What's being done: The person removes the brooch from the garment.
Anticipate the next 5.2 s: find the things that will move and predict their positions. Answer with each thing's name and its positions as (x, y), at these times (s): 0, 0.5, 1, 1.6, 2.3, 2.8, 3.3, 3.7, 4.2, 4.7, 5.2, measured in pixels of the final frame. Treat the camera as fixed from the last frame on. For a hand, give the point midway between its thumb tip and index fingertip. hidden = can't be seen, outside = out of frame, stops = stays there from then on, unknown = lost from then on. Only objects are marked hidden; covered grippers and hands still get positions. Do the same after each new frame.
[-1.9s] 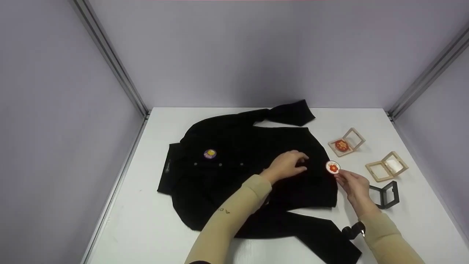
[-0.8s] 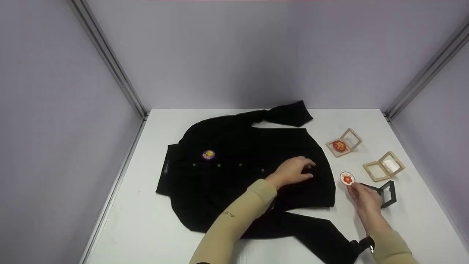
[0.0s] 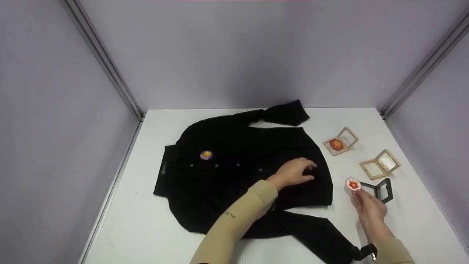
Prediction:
white round brooch with red flower: (353, 184) (359, 188) (365, 192) stops
left hand: (313, 172) (315, 174) (317, 175) (319, 177) (314, 174) (309, 172) (301, 168) (294, 165) (285, 161) (277, 158) (270, 156)
right hand: (356, 189) (360, 194) (364, 197) (368, 199) (364, 194) (352, 185) (339, 176) (327, 170) (311, 162) (299, 154) (288, 150)

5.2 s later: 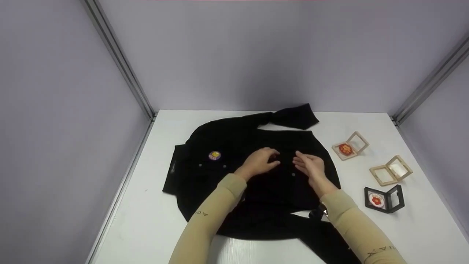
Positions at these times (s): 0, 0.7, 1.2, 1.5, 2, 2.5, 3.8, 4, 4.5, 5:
left hand: (278, 158) (266, 157) (256, 155) (250, 154) (239, 153) (230, 153) (210, 153) stops
right hand: (296, 153) (279, 153) (268, 153) (262, 153) (254, 153) (246, 153) (228, 155) (227, 155) (223, 155) (223, 154)

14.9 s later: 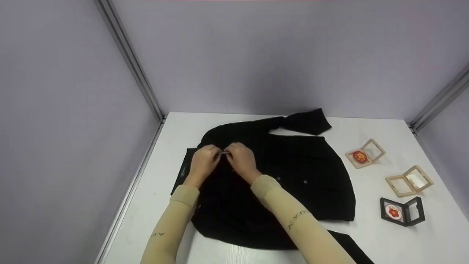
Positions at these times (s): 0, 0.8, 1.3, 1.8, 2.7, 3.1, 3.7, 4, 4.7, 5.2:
purple round brooch with yellow smiley: (224, 153) (225, 150) (226, 151) (227, 152) (229, 158) (230, 159) stops
left hand: (218, 152) (220, 147) (221, 148) (222, 149) (227, 155) (227, 156) (226, 158) stops
right hand: (225, 152) (225, 148) (227, 148) (228, 150) (230, 157) (231, 158) stops

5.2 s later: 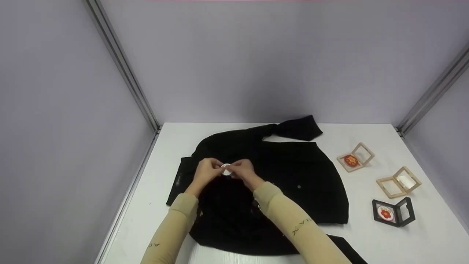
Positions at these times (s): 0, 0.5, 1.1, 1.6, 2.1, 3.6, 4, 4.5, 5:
purple round brooch with yellow smiley: (226, 169) (225, 169) (226, 169) (226, 169) (226, 167) (235, 163) (240, 162) (246, 162) (251, 161)
left hand: (222, 168) (221, 167) (220, 168) (221, 168) (222, 168) (230, 162) (235, 160) (240, 160) (245, 160)
right hand: (226, 168) (226, 168) (228, 168) (228, 167) (229, 165) (239, 162) (244, 160) (249, 160) (255, 160)

